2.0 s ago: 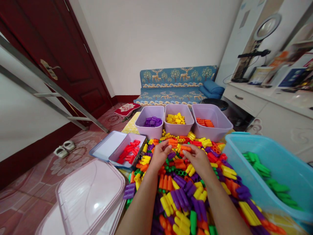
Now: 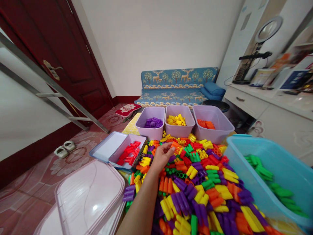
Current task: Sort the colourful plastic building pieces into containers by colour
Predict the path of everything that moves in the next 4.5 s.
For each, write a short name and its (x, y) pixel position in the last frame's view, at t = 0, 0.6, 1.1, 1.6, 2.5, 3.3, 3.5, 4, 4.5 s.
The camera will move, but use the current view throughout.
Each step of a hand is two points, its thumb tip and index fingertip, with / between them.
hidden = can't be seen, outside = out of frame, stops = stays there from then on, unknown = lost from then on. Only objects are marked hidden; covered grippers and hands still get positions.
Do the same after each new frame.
orange tube piece: (176, 147) (177, 148) (180, 151) (188, 158) (181, 158) hidden hidden hidden hidden
left hand: (176, 148)/(176, 144) (177, 149)/(176, 144) (181, 156)/(179, 150) (186, 161)/(183, 158) (180, 154)/(183, 153) (170, 147)/(166, 150) (173, 149)/(168, 149) (178, 152)/(175, 152) (176, 151)/(174, 149)

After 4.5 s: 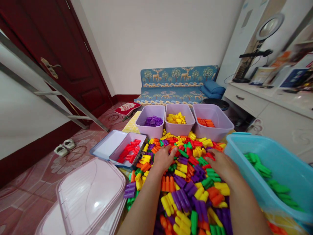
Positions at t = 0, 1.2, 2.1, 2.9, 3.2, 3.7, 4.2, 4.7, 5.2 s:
red tube piece: hidden (188, 159) (187, 151) stops
red tube piece: hidden hidden hidden (170, 159) (171, 160) (176, 152) (177, 151) stops
left hand: (176, 148)/(174, 147) (183, 154)/(182, 149) (176, 145)/(179, 149) (179, 167)/(176, 158) (177, 166)/(179, 159) (181, 157)/(181, 148) (183, 156)/(181, 148) (182, 154)/(181, 146) (181, 153)/(182, 147)
right hand: (206, 156)/(205, 151) (190, 165)/(186, 148) (188, 154)/(187, 147) (191, 151)/(191, 145) stops

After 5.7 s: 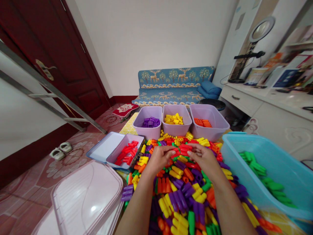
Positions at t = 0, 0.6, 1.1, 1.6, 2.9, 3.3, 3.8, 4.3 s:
red tube piece: (185, 150) (185, 150) (185, 150) (185, 150) (184, 155) (183, 152) (153, 136) hidden
red tube piece: (176, 153) (172, 153) (174, 155) (175, 157) (166, 141) hidden hidden hidden
left hand: (175, 152)/(178, 149) (169, 149)/(171, 151) (171, 153)/(171, 151) (173, 159)/(181, 155) (166, 142)/(165, 139) (181, 157)/(179, 146) (150, 137)/(153, 133) (167, 158)/(167, 151)

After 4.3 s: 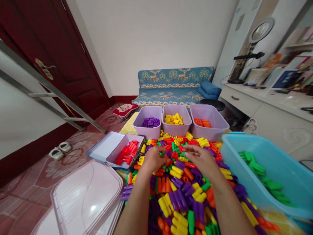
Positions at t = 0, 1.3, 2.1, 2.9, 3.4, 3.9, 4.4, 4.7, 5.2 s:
red tube piece: hidden hidden hidden (169, 156) (166, 141) hidden hidden hidden hidden
orange tube piece: hidden hidden hidden hidden hidden hidden (172, 150) (178, 150) (192, 144)
left hand: (168, 158)/(167, 151) (169, 151)/(171, 149) (172, 155)/(174, 151) (175, 158)/(176, 152) (164, 141)/(164, 140) (164, 153)/(163, 148) (173, 149)/(172, 146) (178, 150)/(176, 150) (163, 157)/(162, 151)
right hand: (185, 154)/(182, 149) (175, 163)/(176, 157) (179, 164)/(180, 162) (178, 163)/(178, 163) (180, 154)/(177, 150) (181, 155)/(178, 152) (181, 154)/(178, 147) (180, 154)/(178, 147) (193, 146)/(194, 142)

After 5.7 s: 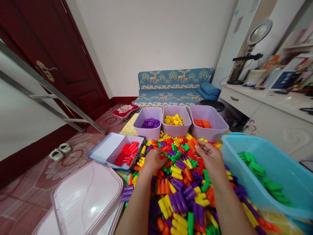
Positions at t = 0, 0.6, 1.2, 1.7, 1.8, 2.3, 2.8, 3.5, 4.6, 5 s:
orange tube piece: (193, 145) (191, 146) (186, 171) hidden hidden hidden hidden hidden hidden hidden
orange tube piece: (163, 157) (164, 146) (167, 147) (169, 148) (172, 150) (181, 153) (204, 117) (204, 123) hidden hidden
green tube piece: hidden hidden hidden hidden hidden hidden hidden hidden (175, 149) (182, 152)
left hand: (166, 160)/(165, 154) (161, 144)/(164, 143) (165, 143)/(165, 145) (169, 147)/(168, 146) (172, 150)/(171, 147) (175, 152)/(174, 153) (172, 154)/(171, 153) unknown
right hand: (195, 145)/(195, 141) (194, 146)/(194, 142) (186, 167)/(184, 167) (198, 144)/(199, 138) (190, 148)/(189, 143) (183, 154)/(182, 150) (204, 144)/(204, 136) (184, 173)/(181, 153) (180, 152)/(179, 145) (179, 154)/(179, 149)

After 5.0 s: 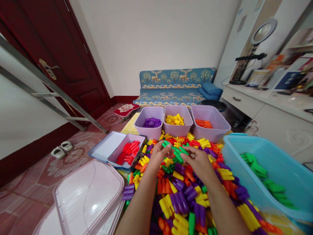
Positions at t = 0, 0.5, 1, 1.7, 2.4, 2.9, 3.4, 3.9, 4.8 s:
green tube piece: (167, 145) (176, 151) hidden hidden hidden hidden hidden hidden hidden
red tube piece: hidden hidden hidden (185, 158) (185, 157) (182, 152) (153, 135) (122, 155) (122, 155)
left hand: (172, 146)/(170, 148) (170, 150)/(170, 146) (167, 152)/(167, 149) (165, 159)/(174, 152) (170, 159)/(172, 154) (172, 149)/(173, 146) (155, 138)/(157, 138) (169, 155)/(172, 148) (156, 151)/(158, 146)
right hand: (181, 153)/(180, 149) (184, 151)/(185, 147) (230, 145)/(229, 141) (190, 160)/(184, 153) (186, 161)/(181, 155) (182, 154)/(181, 147) (183, 151)/(182, 145) (185, 155)/(182, 151) (183, 154)/(181, 149)

